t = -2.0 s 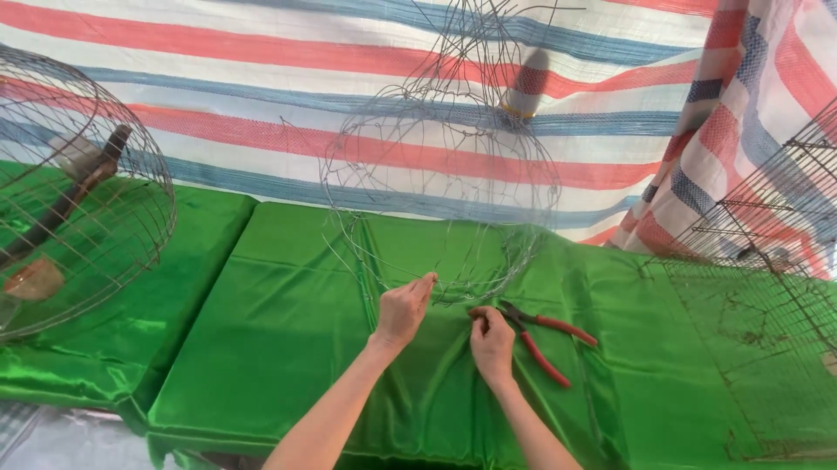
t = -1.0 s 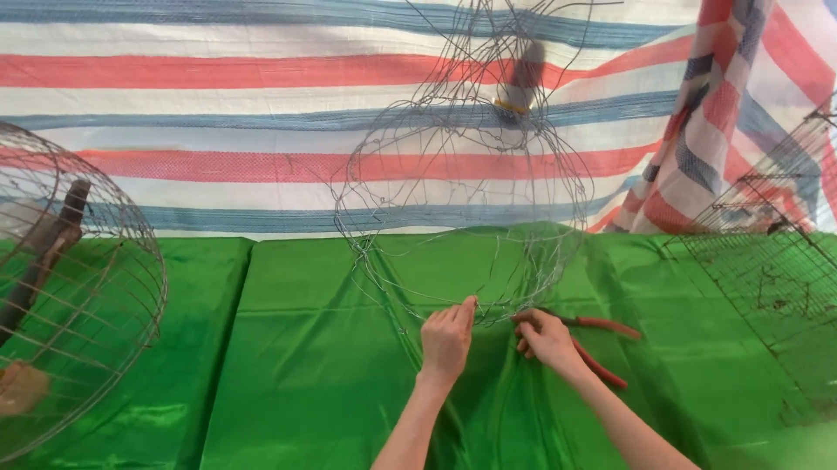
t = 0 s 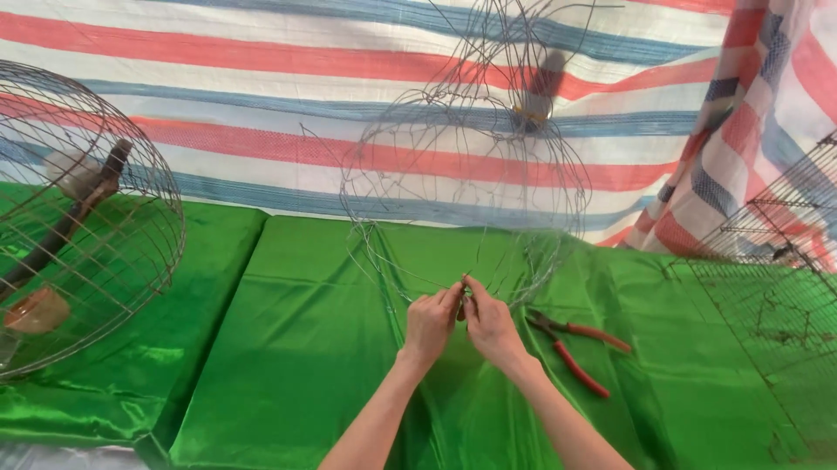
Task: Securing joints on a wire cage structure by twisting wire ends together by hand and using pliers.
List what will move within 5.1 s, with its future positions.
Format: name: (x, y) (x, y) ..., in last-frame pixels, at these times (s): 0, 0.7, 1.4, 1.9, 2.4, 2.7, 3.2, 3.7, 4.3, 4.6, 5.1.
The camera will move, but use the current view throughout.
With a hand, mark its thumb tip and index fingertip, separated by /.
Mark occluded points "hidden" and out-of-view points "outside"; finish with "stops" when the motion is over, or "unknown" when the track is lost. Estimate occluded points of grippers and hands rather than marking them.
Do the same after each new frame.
left hand: (461, 299)/(465, 290) (455, 294)/(463, 281) (454, 290)/(461, 275) (447, 296)/(440, 286) (451, 290)/(456, 275) (458, 287)/(457, 276) (453, 286)/(453, 278) (456, 285)/(456, 278) (452, 281)/(451, 274) stops
right hand: (467, 302)/(462, 284) (474, 299)/(467, 280) (455, 286)/(455, 290) (456, 282)/(453, 288) (461, 278)/(455, 286) (461, 279)/(456, 286) (503, 292)/(499, 280) (493, 279)/(495, 280) (526, 281)/(517, 271) (507, 288)/(499, 276) (539, 274)/(535, 258)

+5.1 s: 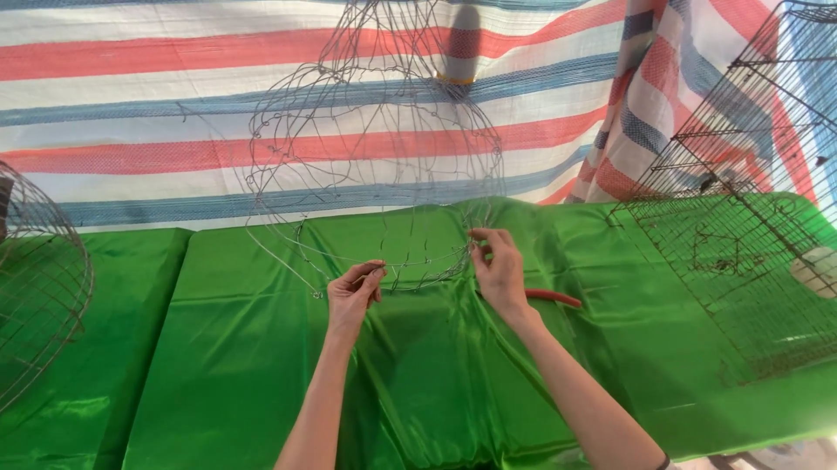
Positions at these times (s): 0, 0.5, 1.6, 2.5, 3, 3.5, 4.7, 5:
unfinished silver wire cage: (378, 163) (379, 162) (368, 170) (374, 165) (371, 166) (355, 199) (367, 215) (369, 215)
left hand: (383, 273)/(382, 265) (384, 273)/(383, 266) (376, 279)/(376, 273) (379, 281)/(381, 274) (374, 283)/(376, 277) (373, 350)/(377, 339) (379, 365)/(379, 357) (379, 367)/(380, 359)
right hand: (473, 249)/(468, 234) (474, 246)/(470, 241) (519, 176)/(512, 181) outside/(409, 19) (442, 75)/(443, 70) (454, 74)/(455, 76) (497, 197)/(484, 205) (501, 208)/(487, 212)

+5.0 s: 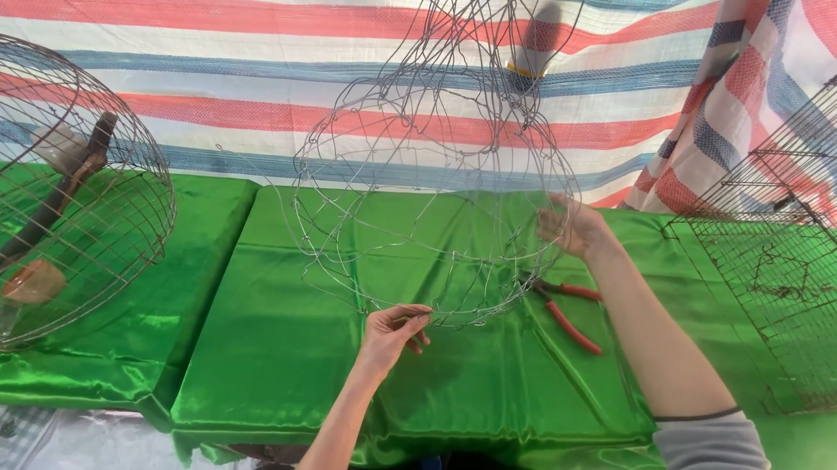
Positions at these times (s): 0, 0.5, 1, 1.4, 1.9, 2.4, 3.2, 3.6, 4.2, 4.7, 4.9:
left hand: (428, 320)/(430, 314) (429, 321)/(429, 313) (426, 318)/(427, 311) (423, 300)/(423, 293) (425, 300)/(424, 293) (424, 306)/(425, 300) stops
right hand: (561, 194)/(547, 195) (553, 205)/(540, 204) (560, 217)/(541, 217) (573, 238)/(551, 235) (592, 174)/(607, 145) (573, 137)/(577, 119) (539, 82)/(515, 128) (531, 90)/(522, 141) (544, 105)/(537, 148) (537, 103)/(532, 146) (534, 110)/(538, 147)

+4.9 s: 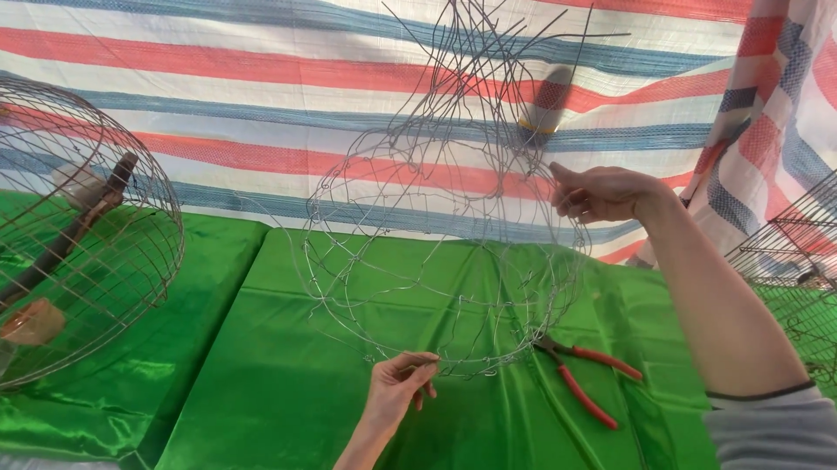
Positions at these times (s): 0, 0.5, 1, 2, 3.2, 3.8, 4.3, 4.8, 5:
right hand: (553, 170)/(556, 205) (550, 169)/(557, 200) (550, 169)/(587, 193) (554, 169)/(577, 208) (556, 184)/(580, 229) (554, 180)/(586, 222) (596, 179)/(583, 196) (617, 231)/(610, 243) (621, 241)/(606, 246)

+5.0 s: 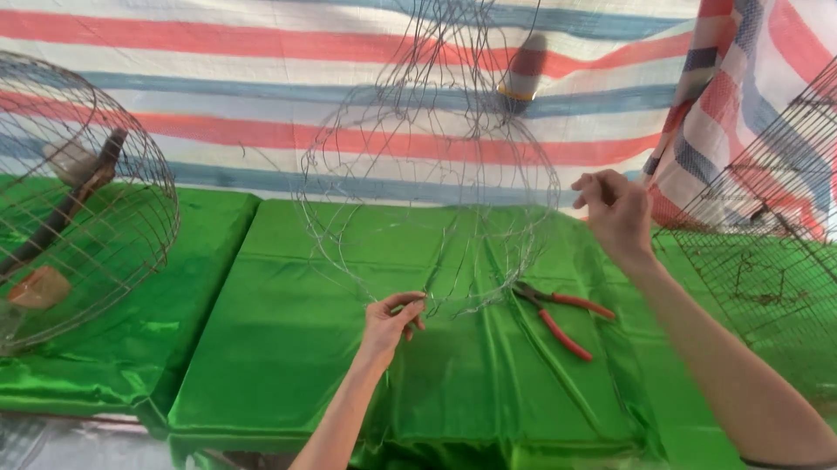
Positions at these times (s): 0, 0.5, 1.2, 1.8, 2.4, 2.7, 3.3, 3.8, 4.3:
unfinished silver wire cage: (429, 183) (427, 179) (430, 173) (428, 163) (428, 164) (427, 162) (428, 156) stops
left hand: (422, 307)/(422, 299) (422, 297)/(421, 290) (425, 287)/(423, 279) (423, 279)/(420, 272) (425, 279)/(424, 272) (425, 278)/(421, 269) (414, 291)/(419, 270) (405, 291)/(409, 291) (407, 290)/(409, 278)
right hand: (588, 180)/(575, 186) (485, 311)/(476, 305) (448, 317)/(443, 318) (439, 294)/(433, 268) (424, 276)/(422, 282) (425, 272)/(422, 280) (433, 261)/(429, 270) stops

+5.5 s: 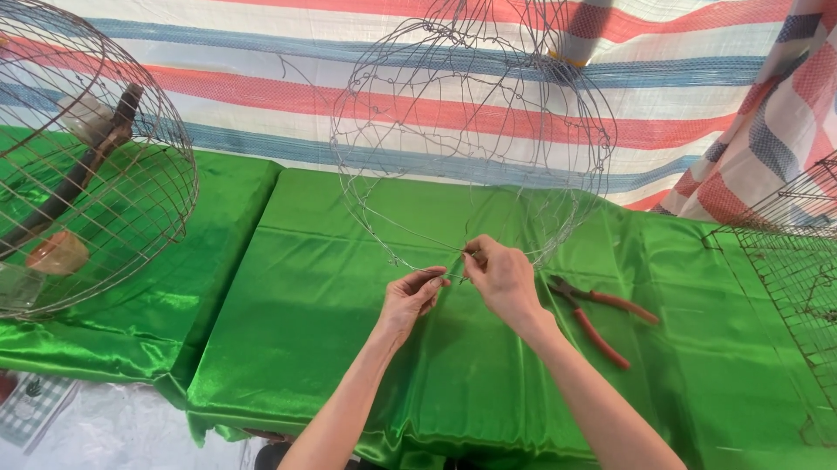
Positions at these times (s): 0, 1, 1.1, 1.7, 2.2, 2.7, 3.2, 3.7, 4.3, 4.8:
left hand: (442, 280)/(444, 269) (440, 281)/(440, 271) (441, 281)/(441, 271) (437, 281)/(439, 271) (433, 281)/(434, 268) (446, 262)/(452, 252) (451, 254)/(449, 251) (453, 261)/(450, 257) stops
right hand: (468, 259)/(466, 256) (511, 279)/(500, 265) (515, 289)/(503, 277) (463, 256)/(454, 256) (458, 256)/(452, 262) (454, 254)/(453, 262) (458, 264)/(455, 259) (462, 193)/(544, 147) (476, 186)/(533, 148) (484, 190)/(529, 146)

